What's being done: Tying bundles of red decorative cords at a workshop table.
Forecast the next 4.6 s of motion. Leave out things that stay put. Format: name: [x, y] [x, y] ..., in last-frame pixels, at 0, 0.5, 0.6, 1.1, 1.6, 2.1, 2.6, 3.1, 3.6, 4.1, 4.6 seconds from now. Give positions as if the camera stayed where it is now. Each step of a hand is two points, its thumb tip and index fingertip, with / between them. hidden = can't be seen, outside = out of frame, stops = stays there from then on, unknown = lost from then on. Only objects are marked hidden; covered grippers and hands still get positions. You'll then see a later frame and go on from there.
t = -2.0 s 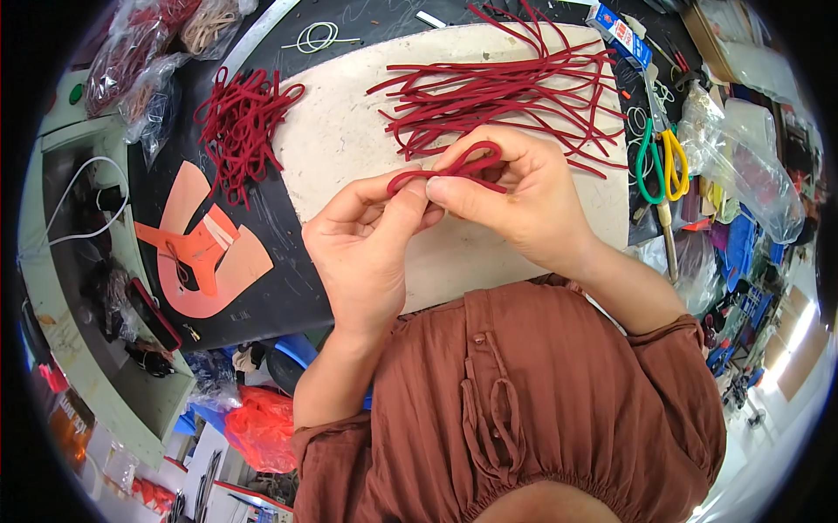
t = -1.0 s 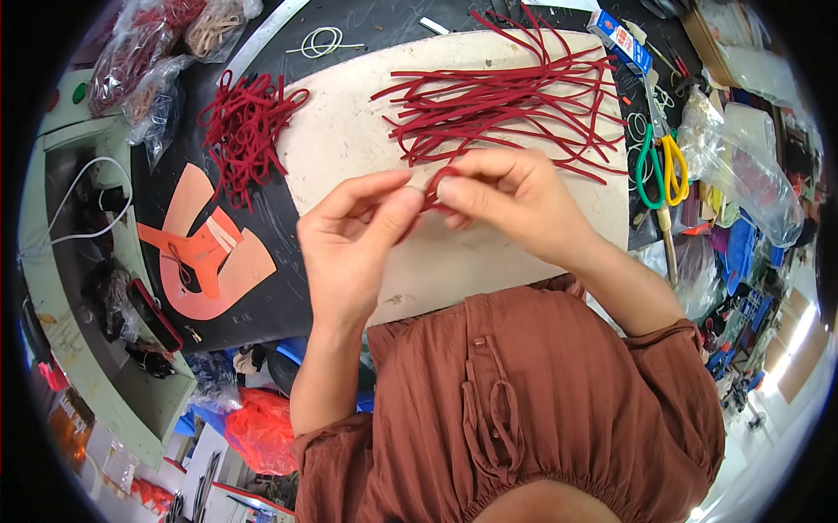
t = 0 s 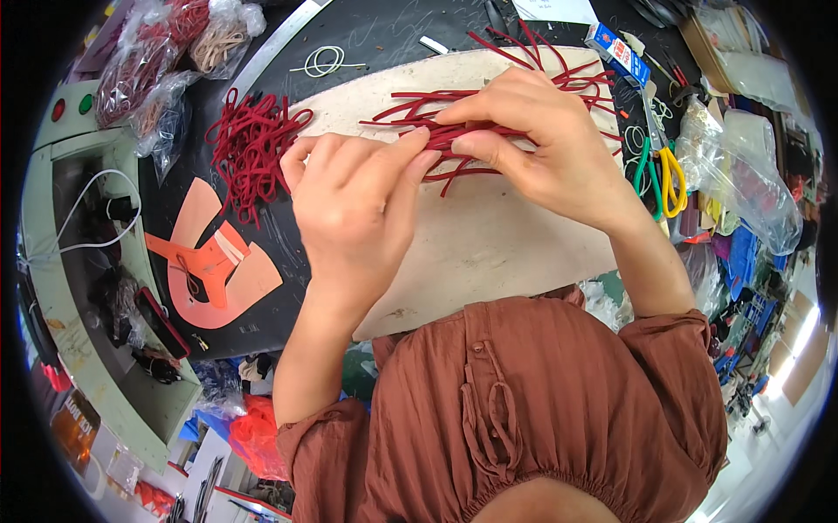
red cord: [443, 139] [436, 180] [430, 174] [426, 164] [450, 186] [458, 209] [436, 169] [449, 210] [438, 212] [444, 217] [423, 175]
left hand: [426, 161]/[418, 140] [406, 190]/[403, 168] [379, 189]/[378, 165] [408, 177]/[398, 161] [441, 211]/[433, 179] [435, 224]/[436, 219] [419, 206]/[403, 169] [427, 211]/[431, 190] [422, 211]/[424, 203] [418, 216]/[428, 200] [425, 192]/[429, 176]
right hand: [469, 142]/[467, 129] [491, 174]/[470, 159] [504, 189]/[485, 173] [448, 179]/[441, 161] [469, 189]/[452, 175] [491, 179]/[481, 168] [461, 180]/[464, 159] [498, 110]/[479, 75] [510, 178]/[480, 124] [451, 185]/[437, 168] [466, 203]/[446, 191]

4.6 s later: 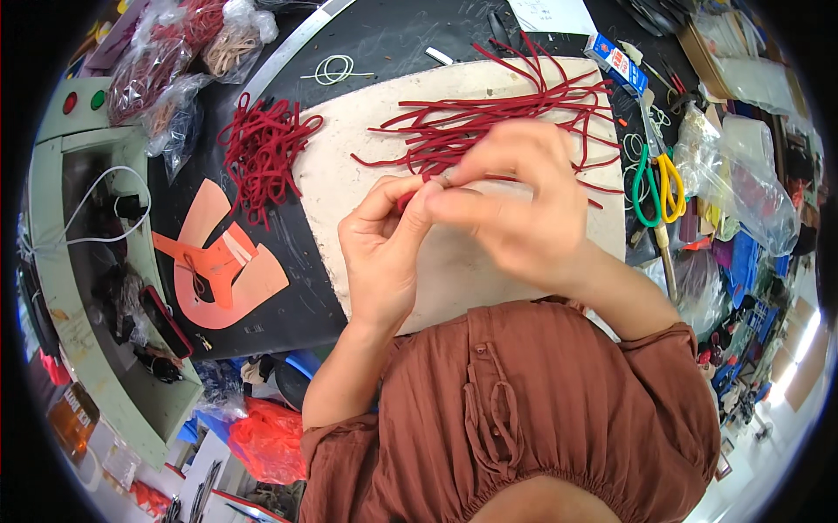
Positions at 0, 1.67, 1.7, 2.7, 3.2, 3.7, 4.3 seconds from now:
red cord: [429, 179] [444, 197] [444, 198] [441, 196] stops
left hand: [431, 195]/[435, 180] [430, 209]/[425, 188] [430, 209]/[425, 187] [425, 209]/[426, 186] [422, 198]/[416, 180] [408, 198]/[417, 187] [383, 177]/[403, 179]
right hand: [470, 205]/[451, 193] [465, 198]/[457, 197] [464, 195]/[456, 197] [460, 193]/[452, 202] [460, 182]/[455, 182] [465, 197]/[465, 190] [472, 212]/[471, 203]

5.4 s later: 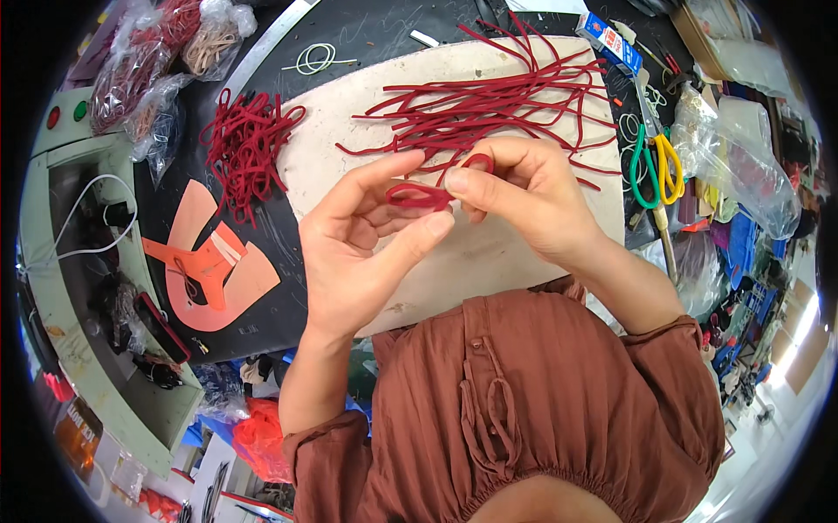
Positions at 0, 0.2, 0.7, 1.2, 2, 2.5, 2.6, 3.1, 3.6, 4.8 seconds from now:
red cord: [440, 196] [435, 188] [451, 226] [448, 223] [438, 198] hidden hidden hidden hidden hidden
red cord: hidden hidden hidden hidden hidden [455, 136] [455, 133] [440, 148] [419, 152] [425, 163]
left hand: [436, 209]/[421, 166] [411, 198]/[410, 178] [450, 233]/[447, 245] [444, 218]/[448, 230] [432, 224]/[428, 184] [270, 173]/[258, 156] [280, 166]/[266, 149] [353, 160]/[358, 129] [370, 164]/[354, 154] [409, 181]/[404, 150]
right hand: [459, 177]/[457, 197] [471, 160]/[460, 186] [459, 215]/[457, 222] [452, 200]/[443, 208] [464, 157]/[451, 174] [475, 129]/[472, 120] [472, 128]/[473, 123] [480, 145]/[472, 156] [478, 168]/[474, 148] [443, 165]/[447, 169]

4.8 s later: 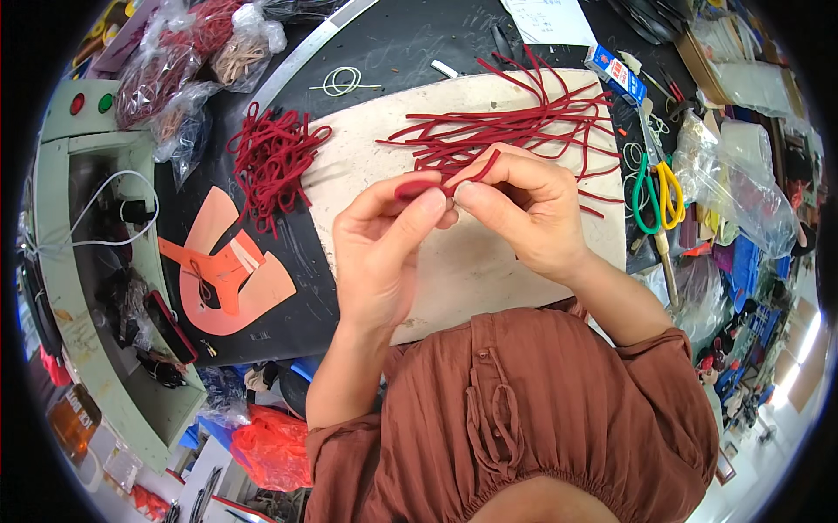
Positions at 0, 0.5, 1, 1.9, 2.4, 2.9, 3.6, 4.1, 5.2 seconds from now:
red cord: [446, 190] [463, 214] [440, 178] [455, 231] [430, 190] [463, 222] [461, 252] [465, 272] [463, 211]
left hand: [433, 205]/[429, 177] [440, 224]/[443, 222] [423, 213]/[404, 185] [431, 235]/[437, 212] [423, 196]/[426, 180] [451, 226]/[449, 203] [453, 251]/[451, 238] [455, 270]/[457, 257] [441, 235]/[433, 206]
right hand: [462, 192]/[465, 196] [479, 201]/[479, 190] [463, 198]/[464, 175] [466, 179]/[445, 160] [470, 250]/[448, 229] [461, 195]/[454, 188] [478, 245]/[460, 231] [480, 258]/[466, 258] [486, 223]/[483, 217]

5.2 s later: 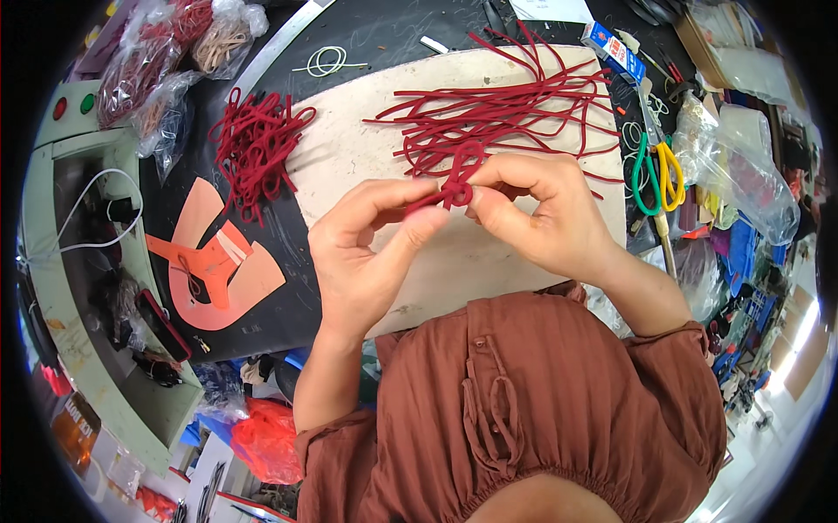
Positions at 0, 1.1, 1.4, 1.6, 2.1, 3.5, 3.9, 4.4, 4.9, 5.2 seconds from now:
red cord: [457, 191] [443, 183] [441, 187] [440, 183] [442, 189] [440, 176] [426, 192] [462, 189] [478, 194] [478, 200]
left hand: [434, 217]/[425, 186] [426, 198]/[421, 169] [425, 196]/[421, 170] [425, 191]/[420, 171] [424, 193]/[429, 175] [407, 174]/[414, 157] [384, 172]/[405, 173] [438, 181]/[437, 157] [457, 220]/[455, 180] [455, 199]/[462, 189]
right hand: [482, 204]/[479, 197] [466, 176]/[455, 180] [466, 178]/[452, 183] [467, 176]/[459, 177] [460, 191]/[458, 178] [459, 182]/[450, 185] [443, 213]/[454, 208] [499, 168]/[484, 182] [506, 163]/[490, 173] [504, 172]/[488, 186]

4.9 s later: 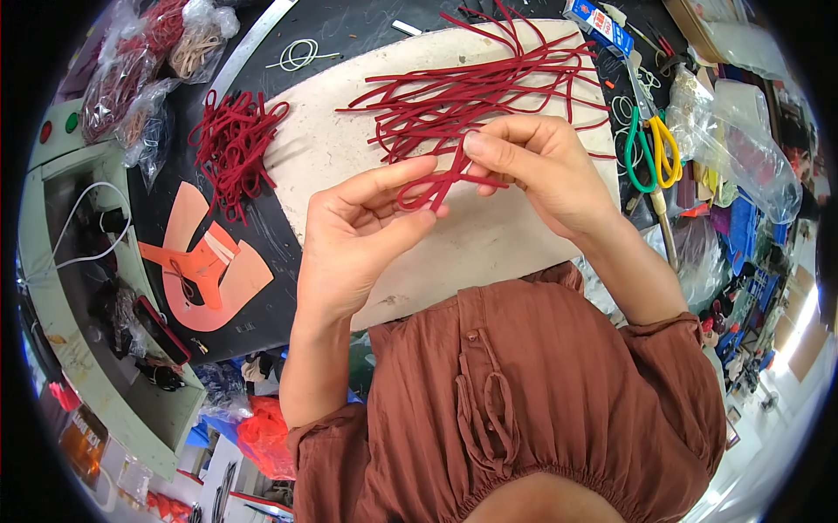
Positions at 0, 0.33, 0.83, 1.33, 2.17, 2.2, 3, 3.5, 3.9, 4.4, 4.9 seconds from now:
red cord: [452, 177] [452, 183] [437, 248] hidden hidden hidden hidden hidden hidden hidden hidden
red cord: hidden hidden [504, 146] [456, 155] [433, 136] [441, 134] [667, 219] [692, 233] [643, 216] [554, 277] [439, 201]
left hand: [431, 205]/[428, 163] [426, 183]/[435, 172] [426, 246]/[428, 241] [339, 176]/[332, 154] [412, 152]/[393, 131] [416, 150]/[394, 129] [614, 147]/[601, 119] [669, 204]/[669, 175] [607, 173]/[607, 126] [479, 244]/[466, 257] [418, 204]/[421, 186]
right hand: [478, 141]/[464, 153] [477, 151]/[463, 167] [450, 227]/[449, 226] [469, 155]/[476, 148] [459, 155]/[455, 138] [457, 157]/[453, 139] [672, 235]/[664, 225] [695, 223]/[688, 190] [659, 205]/[649, 186] [568, 210]/[572, 197] [473, 241]/[452, 228]

